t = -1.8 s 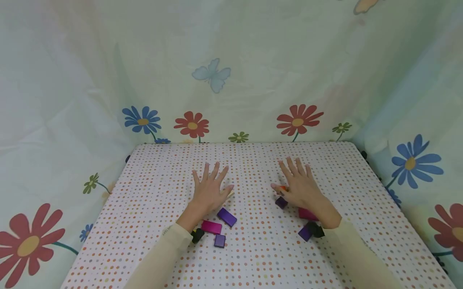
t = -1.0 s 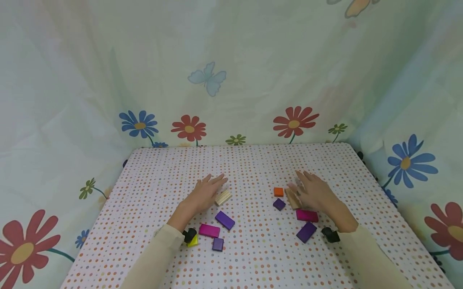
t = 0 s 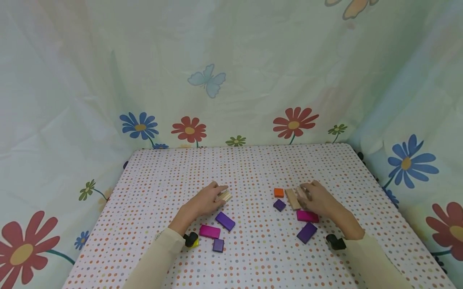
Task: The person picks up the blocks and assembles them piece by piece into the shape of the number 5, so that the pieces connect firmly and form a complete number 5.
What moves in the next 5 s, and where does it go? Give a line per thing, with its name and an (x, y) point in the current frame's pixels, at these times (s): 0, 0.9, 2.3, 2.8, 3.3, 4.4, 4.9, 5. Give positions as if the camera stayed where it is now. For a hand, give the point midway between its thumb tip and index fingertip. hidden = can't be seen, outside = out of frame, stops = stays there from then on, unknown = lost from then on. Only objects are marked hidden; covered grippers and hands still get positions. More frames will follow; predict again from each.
plain natural wood block: (301, 192) (301, 193) (262, 190) (255, 195) (255, 194) (252, 192) (250, 189) (249, 188)
right hand: (309, 192) (310, 193) (271, 188) (264, 193) (275, 191) (270, 192) (268, 187) (267, 186)

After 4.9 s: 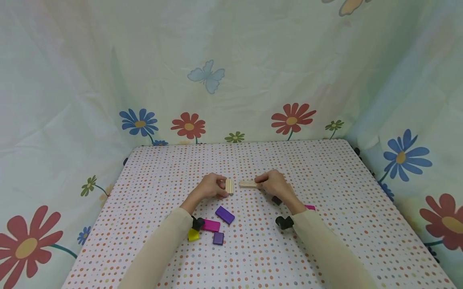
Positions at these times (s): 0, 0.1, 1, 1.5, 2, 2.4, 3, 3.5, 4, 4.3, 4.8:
left hand: (238, 187) (238, 186) (241, 182) (242, 182) (238, 180) (231, 180) (232, 193) (237, 206) (235, 214) stops
right hand: (266, 183) (265, 181) (262, 176) (262, 176) (265, 174) (281, 170) (299, 182) (300, 189) (300, 192) stops

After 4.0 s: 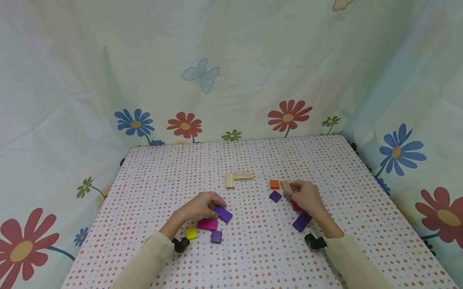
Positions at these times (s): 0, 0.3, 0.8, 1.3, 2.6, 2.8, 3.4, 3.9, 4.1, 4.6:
plain natural wood block: (287, 189) (287, 189) (286, 188) (283, 187) (252, 200) (253, 200) (250, 198) (248, 197) stops
purple rectangular block: (223, 214) (223, 214) (224, 213) (224, 208) (228, 204) (228, 204) (230, 200) (230, 196) stops
left hand: (233, 212) (232, 213) (233, 213) (233, 211) (238, 203) (240, 203) (242, 200) (243, 197) stops
right hand: (298, 189) (298, 190) (299, 190) (292, 185) (266, 202) (266, 204) (263, 200) (262, 197) (261, 196) (259, 194)

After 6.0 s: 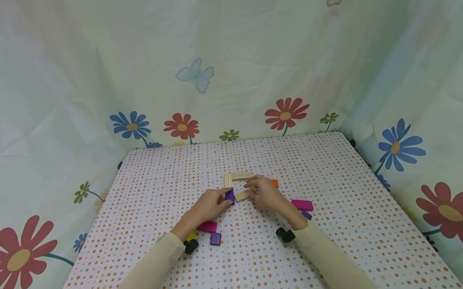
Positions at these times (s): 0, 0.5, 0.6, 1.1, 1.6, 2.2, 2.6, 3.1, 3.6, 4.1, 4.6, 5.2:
magenta rectangular block: (208, 226) (208, 226) (208, 226) (208, 226) (208, 226) (208, 225) (214, 220) (234, 225) (242, 228) (241, 228) (245, 228) (251, 227)
magenta rectangular block: (302, 205) (302, 205) (302, 205) (302, 205) (302, 204) (302, 204) (299, 200) (281, 204) (272, 208) (273, 211) (272, 211) (266, 208)
left hand: (241, 195) (229, 198) (228, 201) (226, 214) (224, 226) (223, 228) (229, 223) (249, 227) (256, 230) (250, 229) (254, 229) (261, 230)
right hand: (257, 191) (283, 185) (288, 188) (305, 198) (309, 204) (308, 206) (304, 202) (285, 206) (278, 210) (283, 209) (282, 210) (277, 207)

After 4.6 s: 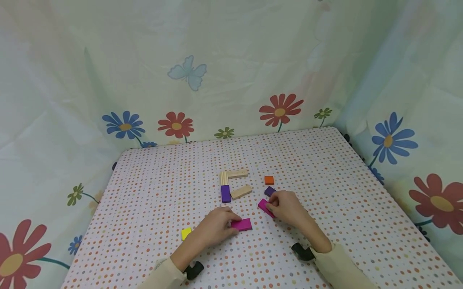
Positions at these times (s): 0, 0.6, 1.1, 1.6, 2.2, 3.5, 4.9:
magenta rectangular block: (242, 225) (248, 224) (248, 224) (248, 223) (251, 221) (255, 217) (256, 217)
magenta rectangular block: (267, 208) (261, 205) (261, 205) (260, 204) (259, 201) stops
left hand: (251, 226) (258, 226) (255, 228) (255, 228) (259, 225) stops
right hand: (278, 206) (273, 203) (272, 204) (273, 205) (272, 201) stops

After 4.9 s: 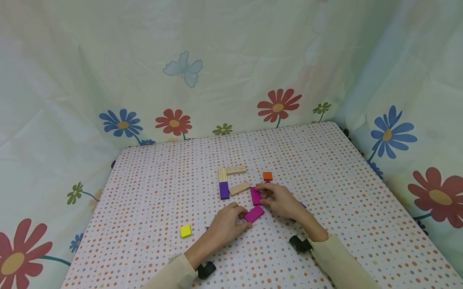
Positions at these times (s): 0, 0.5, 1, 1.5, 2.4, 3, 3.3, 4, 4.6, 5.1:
small orange square block: (268, 176) (268, 176) (268, 176) (268, 176) (268, 176) (268, 176) (268, 176) (268, 176) (265, 169) (255, 169)
left hand: (260, 220) (260, 219) (260, 219) (260, 218) (245, 191) (242, 190) stops
right hand: (268, 194) (268, 196) (269, 195) (269, 195) (280, 181) (282, 174) (280, 175) (279, 175) (276, 168) (265, 168)

